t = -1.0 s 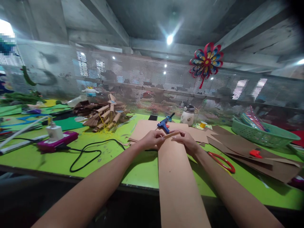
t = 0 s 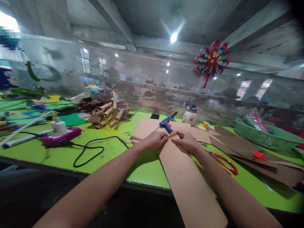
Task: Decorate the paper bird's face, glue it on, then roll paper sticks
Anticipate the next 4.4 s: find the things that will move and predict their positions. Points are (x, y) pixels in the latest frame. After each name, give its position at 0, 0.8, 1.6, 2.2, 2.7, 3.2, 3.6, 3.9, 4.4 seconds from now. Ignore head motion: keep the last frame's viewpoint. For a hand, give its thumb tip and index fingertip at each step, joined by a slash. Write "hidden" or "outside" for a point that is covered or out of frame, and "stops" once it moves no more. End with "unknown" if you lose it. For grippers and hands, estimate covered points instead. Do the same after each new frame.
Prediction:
long tan paper strip: (184, 174) (177, 177) (173, 180) (176, 180) (181, 176) (179, 176) (183, 178) (188, 179) (190, 180)
left hand: (169, 139)/(168, 141) (169, 136)/(167, 141) (172, 139)/(167, 144) (171, 141)/(165, 146) (169, 139)/(166, 143) (166, 143)/(166, 147) (170, 138)/(170, 144) (171, 141)/(173, 146) (173, 145)/(174, 149)
right hand: (173, 141)/(170, 135) (171, 138)/(169, 130) (172, 137)/(173, 141) (174, 142)/(172, 142) (175, 142)/(172, 140) (176, 142)/(172, 140) (175, 142)/(171, 140) (174, 143)/(171, 141) (175, 144)/(172, 142)

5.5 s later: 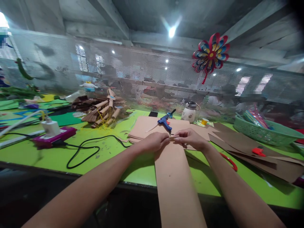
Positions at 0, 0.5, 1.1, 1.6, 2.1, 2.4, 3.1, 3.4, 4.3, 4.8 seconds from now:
left hand: (171, 140)/(169, 143) (171, 140)/(167, 141) (170, 138)/(167, 141) (171, 137)/(167, 141) (169, 135)/(166, 142) (168, 138)/(160, 144) (166, 139)/(160, 143) (166, 140)/(159, 144) (166, 139)/(159, 144) (167, 139)/(163, 142)
right hand: (176, 140)/(173, 141) (176, 137)/(176, 143) (173, 136)/(170, 140) (172, 137)/(170, 137) (176, 134)/(176, 139) (176, 134)/(179, 140) (174, 136)/(176, 141) (174, 138)/(175, 142) (175, 138)/(175, 142) (175, 135)/(173, 139)

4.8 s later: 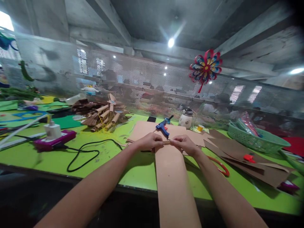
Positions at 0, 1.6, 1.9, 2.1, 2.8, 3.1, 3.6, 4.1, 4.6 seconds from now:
long tan paper strip: (173, 177) (134, 169) (151, 171) (164, 176) (163, 173) (165, 176) (161, 177) (165, 175) (168, 177)
right hand: (172, 141)/(171, 145) (175, 145)/(172, 144) (173, 140)/(173, 146) (171, 145)/(173, 151) (171, 142)/(169, 141) (170, 144)/(167, 144) (170, 145)/(166, 142) (171, 142)/(167, 138) (170, 144)/(166, 142)

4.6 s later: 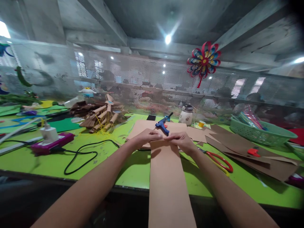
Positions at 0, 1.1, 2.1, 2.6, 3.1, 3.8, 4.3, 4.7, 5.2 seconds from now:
long tan paper strip: (168, 175) (180, 178) (182, 176) (182, 176) (181, 176) (177, 175) (176, 176) (179, 175) (179, 175)
left hand: (163, 139)/(161, 143) (166, 145)/(167, 148) (168, 143)/(162, 148) (166, 144)/(162, 147) (165, 144)/(162, 148) (167, 141)/(162, 147) (168, 143)/(163, 147) (165, 141)/(160, 146) (165, 142)/(160, 148)

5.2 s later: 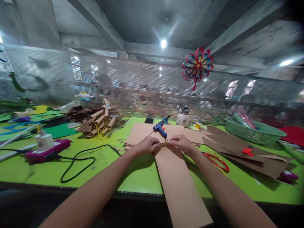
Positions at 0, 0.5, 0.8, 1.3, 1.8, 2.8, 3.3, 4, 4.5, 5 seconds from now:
long tan paper strip: (178, 177) (178, 177) (175, 175) (169, 177) (168, 178) (161, 176) (141, 154) (167, 183) (164, 175) (164, 173)
right hand: (169, 143)/(167, 144) (169, 142)/(168, 143) (168, 141)/(168, 144) (166, 142)/(165, 146) (168, 140)/(167, 146) (173, 147)/(165, 135) (173, 140)/(169, 144) (166, 147)/(167, 151) (169, 144)/(166, 141) unknown

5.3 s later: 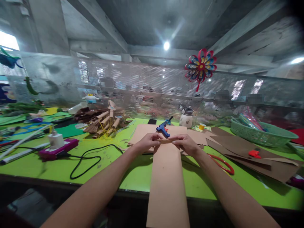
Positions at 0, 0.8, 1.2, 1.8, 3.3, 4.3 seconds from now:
long tan paper strip: (168, 172) (167, 171) (167, 171) (169, 174) (168, 177) (174, 175)
left hand: (161, 144)/(164, 142) (163, 143)/(163, 142) (162, 143)/(163, 142) (164, 143)/(163, 146) (161, 146)/(161, 149) (165, 145)/(166, 149)
right hand: (173, 143)/(169, 140) (171, 143)/(169, 139) (170, 143)/(169, 139) (169, 146)/(165, 141) (169, 147)/(165, 144) (167, 145)/(164, 144)

